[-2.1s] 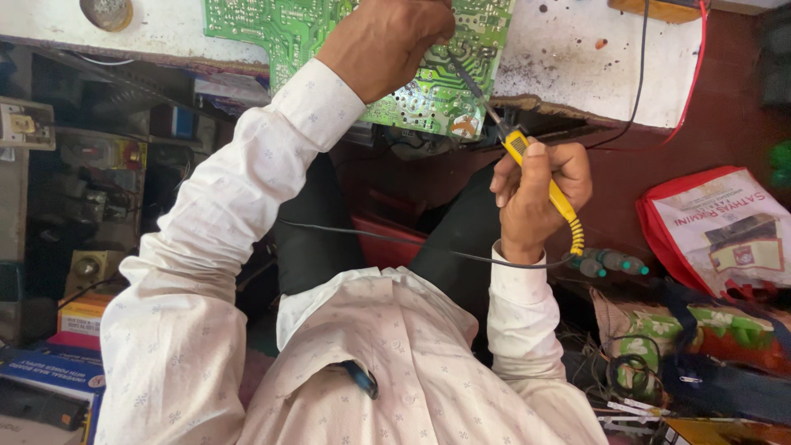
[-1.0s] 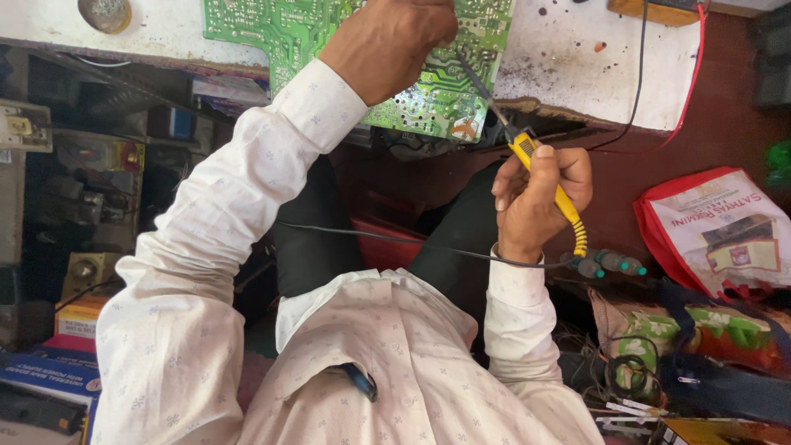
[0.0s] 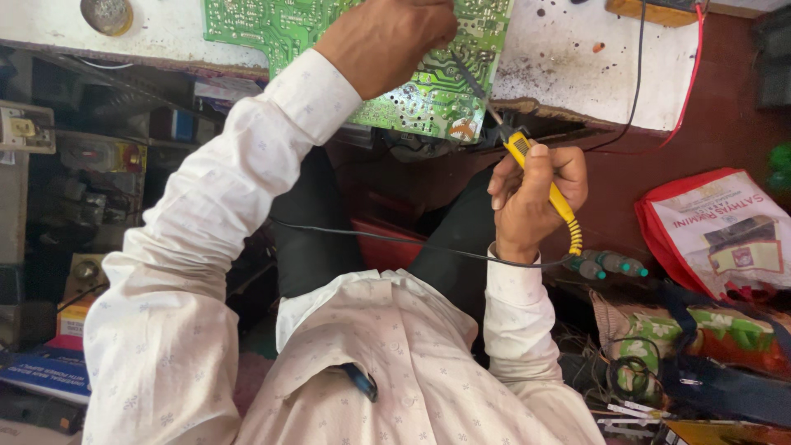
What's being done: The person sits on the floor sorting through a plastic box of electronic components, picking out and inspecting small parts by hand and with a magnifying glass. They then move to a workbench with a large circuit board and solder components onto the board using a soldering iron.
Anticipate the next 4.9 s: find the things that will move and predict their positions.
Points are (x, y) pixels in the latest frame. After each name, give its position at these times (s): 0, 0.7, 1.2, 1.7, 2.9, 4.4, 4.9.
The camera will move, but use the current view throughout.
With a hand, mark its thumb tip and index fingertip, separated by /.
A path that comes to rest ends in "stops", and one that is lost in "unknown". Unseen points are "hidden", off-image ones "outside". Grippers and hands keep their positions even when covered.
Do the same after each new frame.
yellow soldering iron: (519, 147) (502, 150) (503, 152) (511, 148) (490, 157) (596, 135) (557, 155)
left hand: (426, 41)/(437, 38) (427, 39)/(435, 38) (436, 41)/(432, 40) (430, 42)/(437, 39) (419, 51)/(437, 34) (430, 33)/(427, 38) (436, 26)/(416, 33)
right hand: (544, 147)/(537, 162) (519, 150)/(517, 160) (519, 156)/(518, 163) (536, 149)/(529, 165) (505, 163)/(504, 168) (614, 132)/(608, 152) (591, 156)/(579, 168)

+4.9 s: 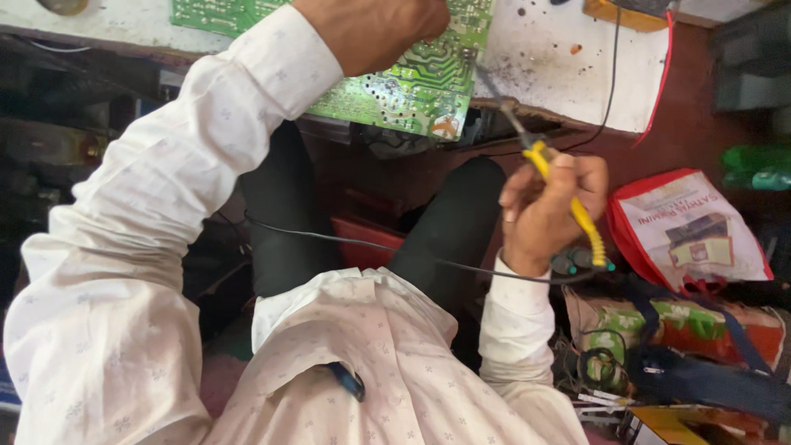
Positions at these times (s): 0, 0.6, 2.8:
yellow soldering iron: (539, 156) (503, 143) (615, 219)
right hand: (572, 157)/(560, 169) (530, 139)/(521, 153) (629, 220)/(615, 221)

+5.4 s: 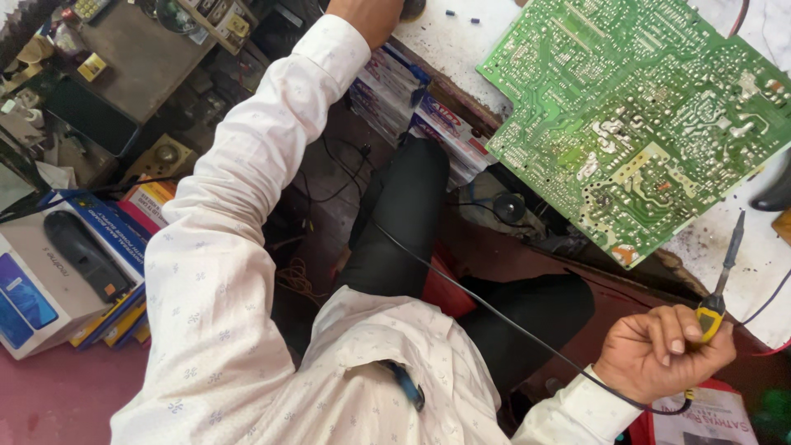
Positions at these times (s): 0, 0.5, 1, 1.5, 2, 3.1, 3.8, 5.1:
yellow soldering iron: (711, 316) (698, 345) (682, 370) (710, 345) (711, 317) (736, 347) (726, 367) (692, 363)
small orange capacitor: hidden hidden hidden (596, 214) (582, 203) (592, 197) (598, 198) (637, 182)
right hand: (728, 333)/(694, 345) (724, 359)/(693, 363) (695, 378)/(686, 373) (726, 355)/(716, 356) (720, 319)/(714, 316) (766, 363)/(747, 360) (761, 390)/(742, 377) (723, 384)/(704, 372)

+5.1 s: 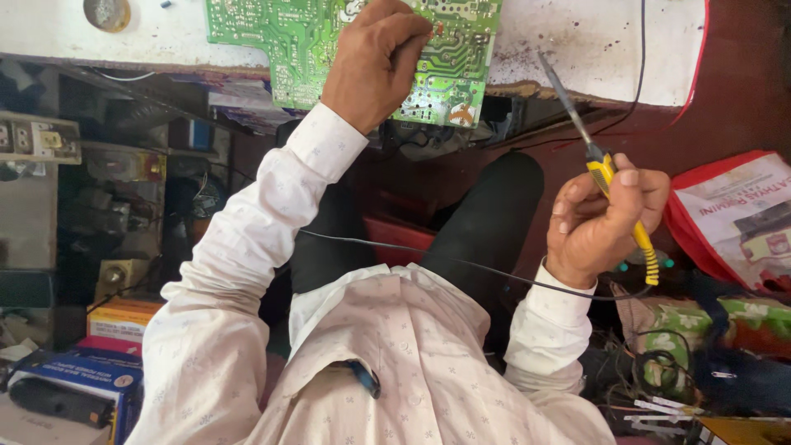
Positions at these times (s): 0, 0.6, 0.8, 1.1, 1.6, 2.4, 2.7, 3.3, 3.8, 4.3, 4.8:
yellow soldering iron: (603, 172) (515, 146) (510, 136) (508, 130) (501, 134) (530, 147) (575, 150) (595, 149) (591, 121) (582, 117) (588, 121)
left hand: (423, 35)/(427, 27) (421, 38)/(428, 29) (422, 39)/(429, 28) (423, 40)/(431, 29) (424, 44)/(432, 30) (423, 46)/(433, 32) (424, 42)/(433, 32) (423, 39)/(428, 32) (416, 40)/(419, 42) (417, 40)/(419, 40) (421, 40)/(422, 36)
right hand: (637, 174)/(622, 172) (535, 145)/(527, 145) (531, 132)/(521, 138) (526, 126)/(516, 132) (514, 133)/(511, 133) (551, 146)/(543, 150) (601, 148)/(588, 153) (621, 147)/(605, 156) (606, 112)/(598, 130) (596, 109)/(589, 124) (605, 111)/(598, 128)

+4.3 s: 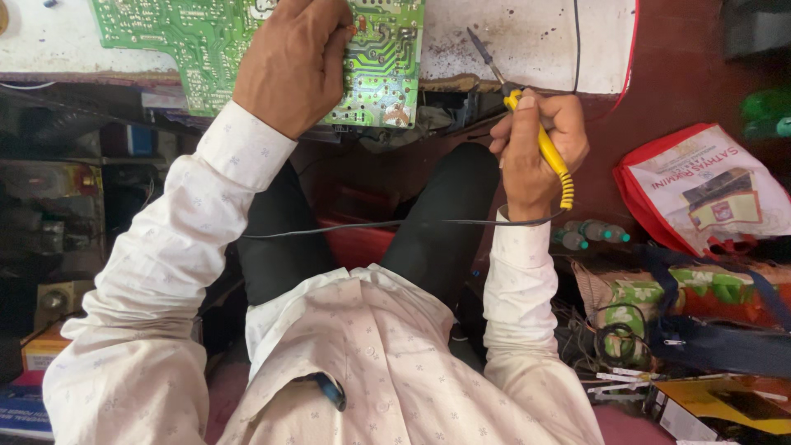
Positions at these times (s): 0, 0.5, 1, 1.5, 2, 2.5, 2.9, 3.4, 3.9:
yellow soldering iron: (518, 105) (523, 109) (440, 137) (427, 128) (416, 131) (408, 134) (415, 138) (416, 136) (429, 140)
left hand: (337, 32)/(339, 32) (342, 32)/(342, 27) (347, 27)/(345, 17) (343, 32)/(344, 20) (343, 31)/(345, 17) (340, 30)/(341, 20) (338, 30)/(339, 19) (344, 30)/(343, 20) (346, 33)/(345, 24)
right hand: (530, 96)/(526, 111) (538, 98)/(533, 116) (456, 137)/(454, 138) (436, 128)/(436, 129) (422, 134)/(424, 140) (413, 137)/(415, 138) (422, 142)/(423, 143) (426, 137)/(425, 139) (440, 143)/(439, 143)

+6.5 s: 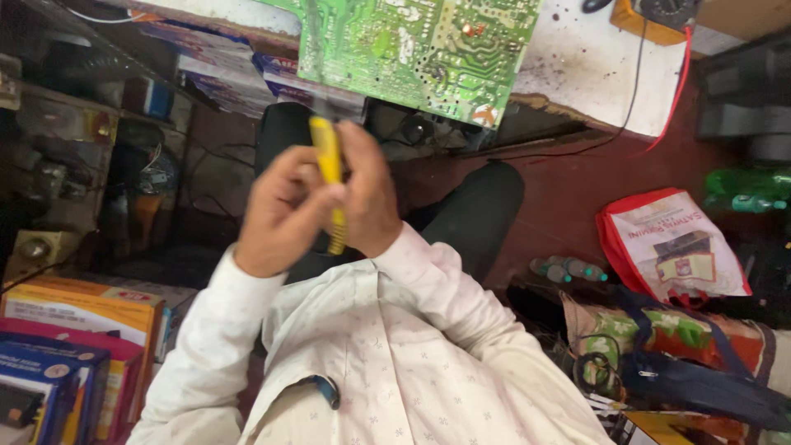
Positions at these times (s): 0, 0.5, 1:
right hand: (313, 166)/(333, 136) (388, 201)/(391, 196) (398, 128)/(433, 109)

